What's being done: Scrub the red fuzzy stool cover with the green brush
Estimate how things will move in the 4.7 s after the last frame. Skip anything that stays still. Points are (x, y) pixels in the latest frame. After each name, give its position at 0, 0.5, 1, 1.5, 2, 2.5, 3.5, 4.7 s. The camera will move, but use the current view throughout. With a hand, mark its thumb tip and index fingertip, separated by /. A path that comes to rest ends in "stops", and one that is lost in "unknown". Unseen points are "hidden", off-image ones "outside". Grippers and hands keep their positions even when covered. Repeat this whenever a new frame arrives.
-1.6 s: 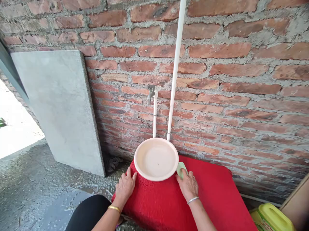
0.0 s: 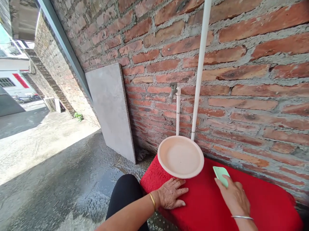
light green scrub brush: (222, 176) (249, 193) (264, 198) (208, 161) (301, 203) (211, 174) (218, 174) (249, 181)
right hand: (221, 178)/(225, 176) (245, 194)/(250, 192) (249, 192)/(254, 191) (208, 166)/(210, 161) (287, 196)/(299, 201) (210, 179)/(212, 174) (218, 180)/(220, 175) (247, 185)/(252, 182)

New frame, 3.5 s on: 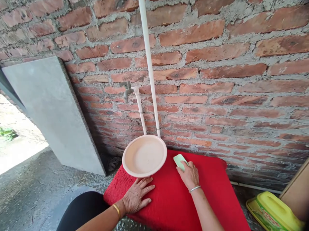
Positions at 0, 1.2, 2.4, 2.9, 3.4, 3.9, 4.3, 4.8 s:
light green scrub brush: (181, 162) (201, 160) (238, 192) (175, 181) (244, 205) (185, 191) (253, 222) (182, 213)
right hand: (180, 167)/(182, 162) (200, 164)/(203, 161) (230, 191)/(237, 190) (175, 189)/(177, 182) (237, 205)/(244, 204) (185, 201)/(186, 194) (246, 224)/(253, 222) (182, 227)/(181, 215)

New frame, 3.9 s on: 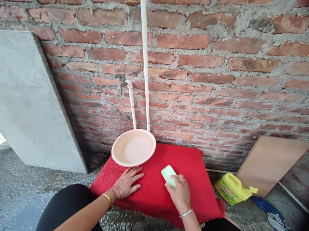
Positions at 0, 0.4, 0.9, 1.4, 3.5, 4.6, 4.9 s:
light green scrub brush: (170, 176) (217, 191) (167, 193) (219, 204) (208, 193) (154, 193) (138, 194)
right hand: (170, 184)/(171, 178) (212, 193)/(217, 192) (166, 203)/(166, 194) (214, 207)/(220, 205) (203, 198)/(208, 195) unknown

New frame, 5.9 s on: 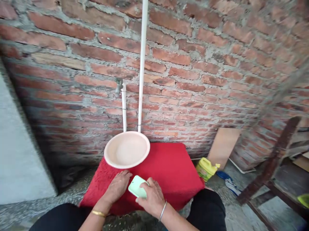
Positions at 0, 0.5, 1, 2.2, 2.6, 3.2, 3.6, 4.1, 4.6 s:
light green scrub brush: (139, 187) (196, 174) (138, 181) (136, 176) (190, 167) (158, 156) (152, 151) (176, 155) (173, 149)
left hand: (127, 177)/(132, 177) (126, 177)/(130, 177) (123, 177)/(128, 176) (118, 176)/(123, 173) (121, 176)/(125, 175) (129, 179)/(133, 178) (131, 181)/(135, 179) (134, 179)/(137, 174) (136, 180)/(137, 173)
right hand: (140, 201)/(141, 188) (192, 178)/(195, 176) (139, 190)/(140, 182) (138, 185)/(138, 176) (188, 169)/(189, 168) (154, 155)/(157, 156) (145, 158)/(150, 154) (173, 156)/(177, 155) (171, 152)/(174, 150)

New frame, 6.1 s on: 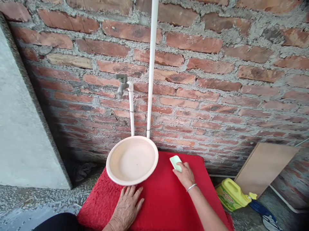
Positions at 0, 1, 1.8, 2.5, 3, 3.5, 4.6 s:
light green scrub brush: (176, 163) (166, 163) (186, 175) (226, 195) (160, 193) (235, 211) (221, 215)
right hand: (175, 170)/(176, 165) (164, 170)/(166, 165) (184, 181)/(185, 177) (222, 197)/(224, 195) (160, 205)/(158, 196) (229, 214)/(234, 211) (216, 224)/(217, 217)

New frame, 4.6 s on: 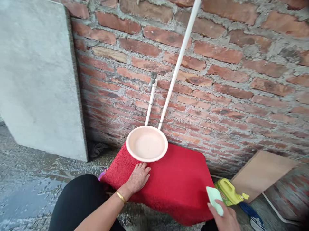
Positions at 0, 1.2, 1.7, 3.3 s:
light green scrub brush: (215, 200) (198, 186) (153, 173) hidden
left hand: (147, 174)/(150, 170) (126, 164)/(126, 160) (127, 165)/(130, 163) (150, 178)/(153, 172)
right hand: (210, 205)/(211, 201) (189, 188)/(192, 185) (153, 182)/(153, 175) unknown

